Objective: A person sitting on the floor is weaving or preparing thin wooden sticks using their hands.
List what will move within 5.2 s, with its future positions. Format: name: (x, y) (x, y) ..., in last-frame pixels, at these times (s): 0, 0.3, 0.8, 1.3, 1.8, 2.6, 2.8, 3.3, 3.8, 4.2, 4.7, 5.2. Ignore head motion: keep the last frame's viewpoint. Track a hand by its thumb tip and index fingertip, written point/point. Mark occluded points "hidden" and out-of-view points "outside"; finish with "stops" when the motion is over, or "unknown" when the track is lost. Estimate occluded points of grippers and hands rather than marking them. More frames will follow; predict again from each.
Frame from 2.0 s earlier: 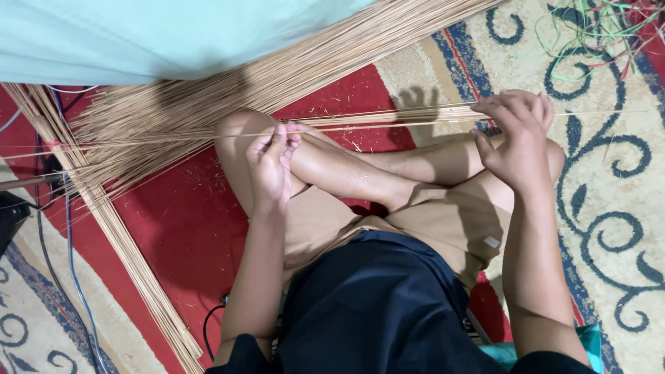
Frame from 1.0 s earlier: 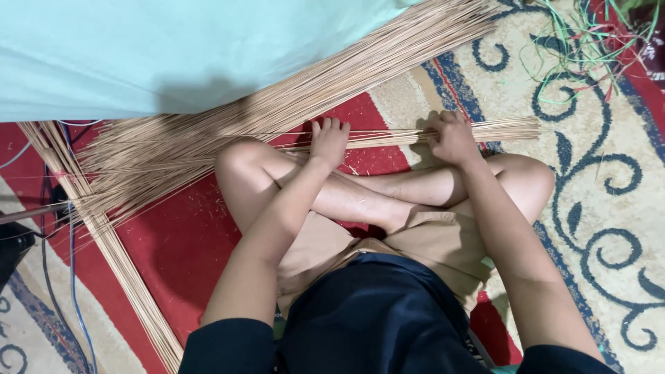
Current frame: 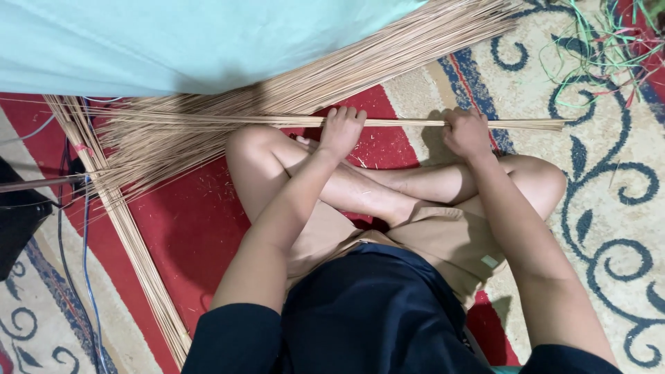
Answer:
small bundle of thin wooden sticks: (348, 123) (340, 123) (344, 114) (334, 120) (336, 121) (331, 124) (334, 127) (338, 133) (339, 133) (336, 127) (338, 122) (338, 120)
left hand: (358, 121)/(358, 121) (359, 123)/(360, 122) (357, 114)/(360, 114) (343, 121)/(346, 124) (346, 126)/(348, 123) (332, 131)/(333, 122) (341, 133)/(338, 122) (343, 127)/(342, 124) (311, 88)/(311, 92) (356, 134)/(354, 129) (360, 135)/(358, 124) (351, 121)/(349, 123)
right hand: (447, 127)/(445, 124) (449, 132)/(450, 128) (447, 129)/(447, 121) (447, 136)/(447, 122) (454, 139)/(453, 126) (453, 136)/(451, 126) (453, 137)/(451, 130) (453, 136)/(450, 129) (455, 138)/(452, 130) (453, 141)/(452, 131) (450, 138)/(444, 128) (565, 106)/(557, 107)

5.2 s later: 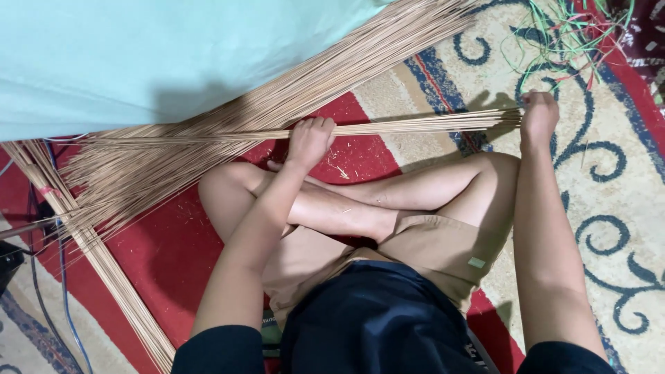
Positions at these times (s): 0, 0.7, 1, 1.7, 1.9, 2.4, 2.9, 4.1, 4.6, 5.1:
small bundle of thin wooden sticks: (314, 132) (308, 133) (308, 134) (301, 136) (299, 137) (294, 136) (294, 135) (300, 139) stops
left hand: (327, 131)/(326, 133) (332, 134)/(326, 132) (332, 134)/(327, 133) (336, 136)/(332, 135) (337, 137)/(332, 135) (332, 135)/(328, 134) (333, 138)/(335, 133) (337, 145)/(336, 138) (332, 143)/(331, 134) (328, 141)/(332, 134)
right hand: (533, 95)/(525, 97) (514, 91)/(492, 98) (512, 90)/(484, 95) (506, 89)/(489, 94) (498, 92)/(480, 99) (430, 141)/(430, 126) (436, 137)/(430, 125) (439, 141)/(434, 125) (440, 135)/(436, 124) (448, 135)/(446, 125)

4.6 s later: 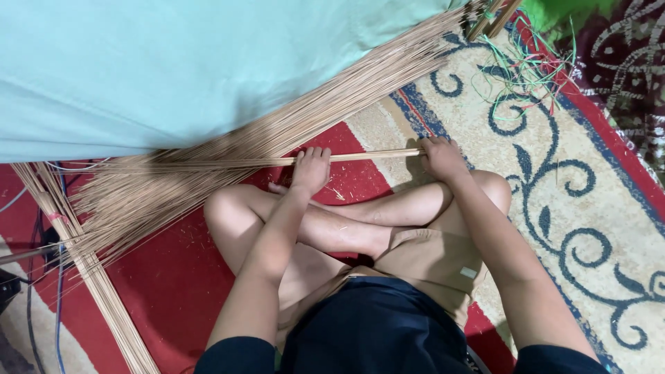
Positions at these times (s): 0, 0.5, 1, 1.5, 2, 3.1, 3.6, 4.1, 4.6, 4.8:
small bundle of thin wooden sticks: (298, 161) (300, 161) (299, 162) (300, 159) (300, 161) (300, 167) (299, 168) (300, 167) (286, 171) (286, 171)
left hand: (327, 166)/(326, 158) (324, 165)/(327, 159) (326, 164)/(324, 158) (322, 163)/(325, 156) (325, 163)/(326, 158) (333, 166)/(335, 164) (327, 175)/(333, 163) (340, 169)/(333, 159) (313, 143)/(314, 135) (312, 140)/(314, 132)
right hand: (425, 157)/(421, 147) (432, 157)/(430, 148) (434, 155)/(429, 146) (445, 140)/(447, 130) (459, 121)/(442, 125) (418, 161)/(418, 156) (418, 163)/(415, 151) (406, 166)/(413, 150) (370, 124)/(372, 116) (354, 118)/(355, 113)

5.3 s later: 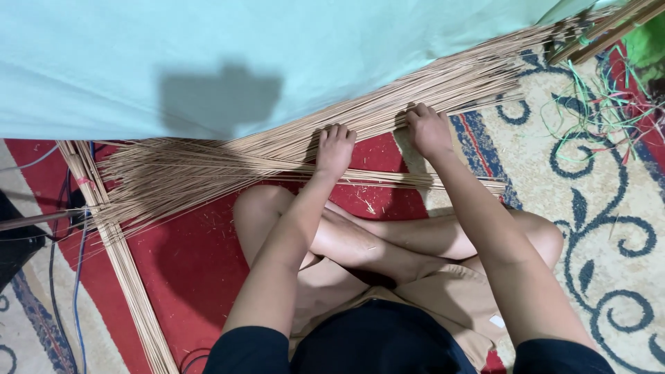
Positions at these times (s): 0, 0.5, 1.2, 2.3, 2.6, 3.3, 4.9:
single thin wooden stick: hidden (367, 134) (517, 133) (543, 183) (481, 204) (397, 220) (397, 225)
left hand: (349, 145)/(352, 137) (342, 144)/(344, 138) (328, 144)/(335, 137) (343, 158)/(355, 151) (299, 188)/(314, 174) (406, 229)/(409, 220) unknown
right hand: (409, 125)/(411, 124) (416, 118)/(419, 117) (617, 136)/(619, 128) outside outside (475, 224)/(475, 217) (469, 234)/(458, 226)

